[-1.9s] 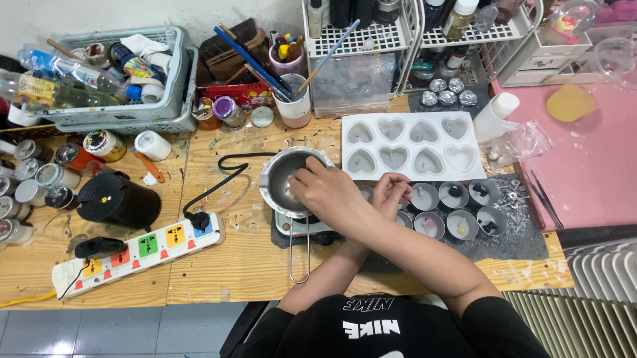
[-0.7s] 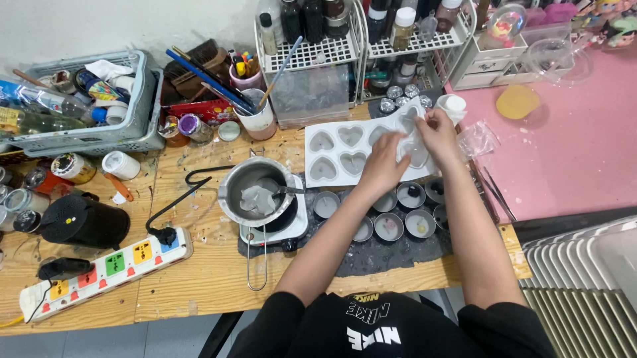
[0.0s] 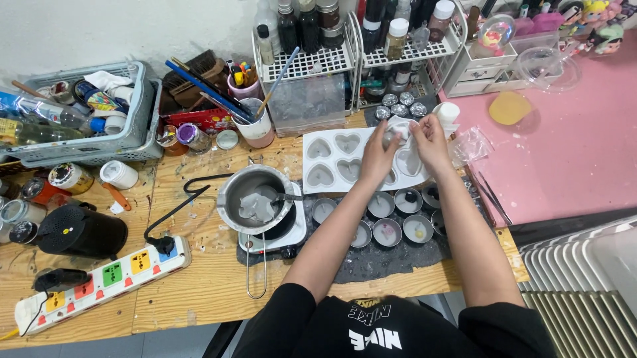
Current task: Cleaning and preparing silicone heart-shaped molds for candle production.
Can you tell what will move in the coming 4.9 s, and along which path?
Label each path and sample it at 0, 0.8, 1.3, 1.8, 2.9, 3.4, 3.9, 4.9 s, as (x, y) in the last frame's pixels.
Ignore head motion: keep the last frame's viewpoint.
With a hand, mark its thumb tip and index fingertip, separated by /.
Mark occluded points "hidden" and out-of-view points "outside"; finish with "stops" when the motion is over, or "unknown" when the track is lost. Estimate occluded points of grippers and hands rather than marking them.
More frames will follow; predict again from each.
gray wax heart: (396, 132) (389, 140) (383, 145) hidden (373, 200) (375, 204) (378, 209) (380, 199)
left hand: (400, 134)/(383, 119) (389, 140)/(384, 140) (386, 149)/(381, 147) (384, 172)/(385, 158) (377, 198)/(379, 197) (371, 197)/(384, 202) (371, 198)/(367, 213) (368, 193)/(369, 214)
right hand: (413, 122)/(419, 128) (416, 122)/(424, 126) (415, 124)/(423, 128) (425, 128)/(414, 140) (385, 193)/(372, 205) (384, 199)/(375, 211) (388, 208)/(380, 211) (390, 194)/(379, 198)

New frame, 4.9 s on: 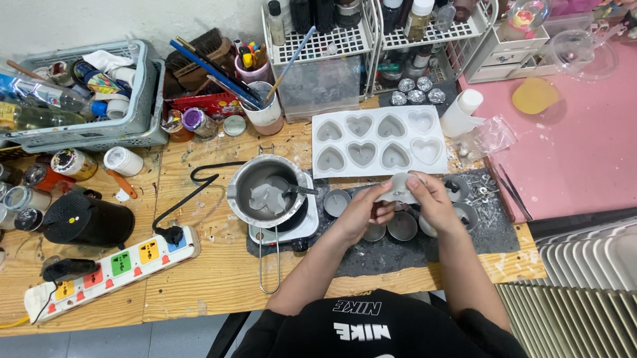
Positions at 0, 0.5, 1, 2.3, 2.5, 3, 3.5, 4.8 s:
gray wax heart: (401, 189) (398, 182) (403, 185) (399, 191) (397, 189) (393, 185) (389, 184) (367, 181)
left hand: (388, 182)/(388, 204) (391, 183)/(396, 189) (394, 185)/(394, 197) (399, 204)/(388, 211) (398, 202)/(387, 213) (398, 196)/(388, 217) (394, 196)/(387, 212) (403, 212)/(390, 191)
right hand: (410, 183)/(397, 186) (412, 179)/(418, 177) (418, 175)/(418, 172) (411, 179)/(407, 183) (409, 181)/(405, 181) (396, 197)/(395, 184) (423, 184)/(420, 184) (369, 174)/(369, 164)

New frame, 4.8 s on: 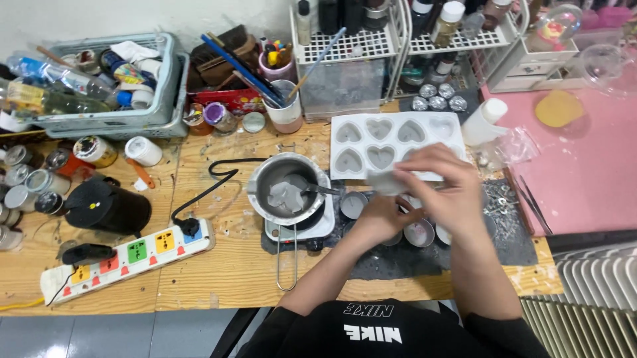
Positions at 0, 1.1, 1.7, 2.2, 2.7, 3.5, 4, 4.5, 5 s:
gray wax heart: (388, 182) (290, 187) stops
gray wax heart: (418, 158) (418, 158) (418, 158) (424, 146) (420, 146) (408, 144) (389, 140) (445, 163) (436, 167)
left hand: (423, 216)/(410, 194) (398, 185)/(396, 173) (421, 181)/(418, 158) (430, 158)/(422, 152) (423, 155)/(410, 127) (412, 151)/(398, 143) (387, 135)/(379, 139) (431, 179)/(440, 162) (426, 182)/(431, 164)
right hand: (398, 175)/(399, 165) (460, 148)/(479, 138) (450, 145)/(471, 129) (436, 147)/(459, 128) (432, 148)/(451, 128) (431, 148)/(443, 128) (436, 151)/(457, 135) (459, 143)/(431, 147) (436, 162)/(425, 147)

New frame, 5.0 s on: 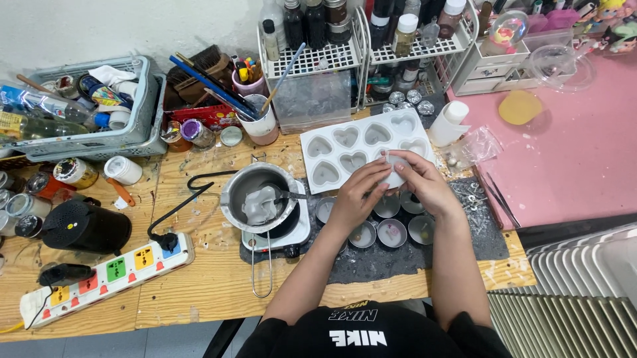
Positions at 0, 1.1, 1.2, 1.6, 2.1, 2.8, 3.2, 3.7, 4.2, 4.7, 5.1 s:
gray wax heart: (393, 171) (363, 162) (355, 159) (355, 159) (354, 158) (373, 169) (376, 178) (382, 191) (379, 191) (386, 185) (397, 191)
left hand: (387, 186)/(390, 169) (349, 164)/(350, 159) (341, 162)/(342, 158) (344, 165)/(345, 163) (347, 171)/(345, 165) (369, 170)/(369, 163) (380, 175)/(379, 175) (379, 184)/(388, 183) (373, 182)/(379, 187) (376, 176)/(384, 184) (390, 186)/(390, 189)
right hand: (398, 166)/(388, 154) (385, 164)/(395, 150) (375, 177)/(382, 165) (354, 215)/(353, 207) (328, 196)/(326, 187) (394, 157)/(399, 147) (388, 170)/(382, 176) (396, 180)/(390, 189) (401, 178)/(390, 184) (412, 170)/(404, 179) (409, 175)/(402, 179)

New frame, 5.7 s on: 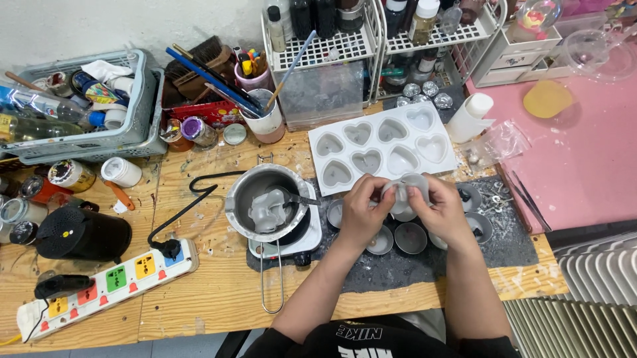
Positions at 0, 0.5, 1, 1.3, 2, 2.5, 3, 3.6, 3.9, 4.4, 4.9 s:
gray wax heart: (404, 194) (410, 186) (405, 174) (402, 170) (400, 174) (400, 174) (399, 177) (395, 174) (389, 176) (388, 178) (393, 186)
left hand: (396, 190)/(389, 185) (392, 187)/(394, 172) (390, 186)/(399, 185) (393, 185)/(399, 183) (397, 186)/(398, 187) (389, 182)/(395, 185) (390, 181)/(384, 195) (386, 179)/(381, 193) stops
right hand: (409, 191)/(407, 187) (423, 190)/(417, 181) (423, 183)/(419, 179) (417, 189)/(415, 168) (400, 193)/(398, 178) (396, 193)/(396, 176) (396, 195)/(398, 178) (394, 192)/(399, 180) (393, 192)/(396, 180) (397, 199)/(401, 186) (407, 191)/(412, 179)

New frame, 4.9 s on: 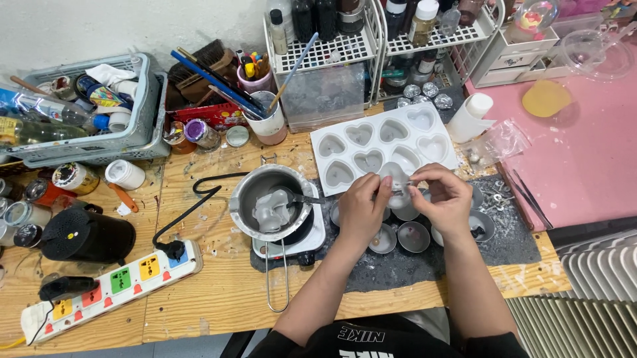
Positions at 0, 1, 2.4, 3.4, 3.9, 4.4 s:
gray wax heart: (395, 184) (388, 178) (406, 178) (253, 218) (254, 207) (254, 207)
metal spoon: (307, 199) (307, 199) (307, 199) (280, 205) (266, 208) (268, 208)
left hand: (391, 179)/(381, 195) (392, 178)/(387, 191) (403, 193)/(394, 157) (415, 194)/(409, 170) (418, 196)/(416, 178) (418, 196)/(418, 180)
right hand: (410, 189)/(414, 178) (396, 187)/(397, 179) (421, 187)/(423, 185) (259, 213)/(244, 202) (268, 213)/(270, 208) (272, 207)/(277, 206)

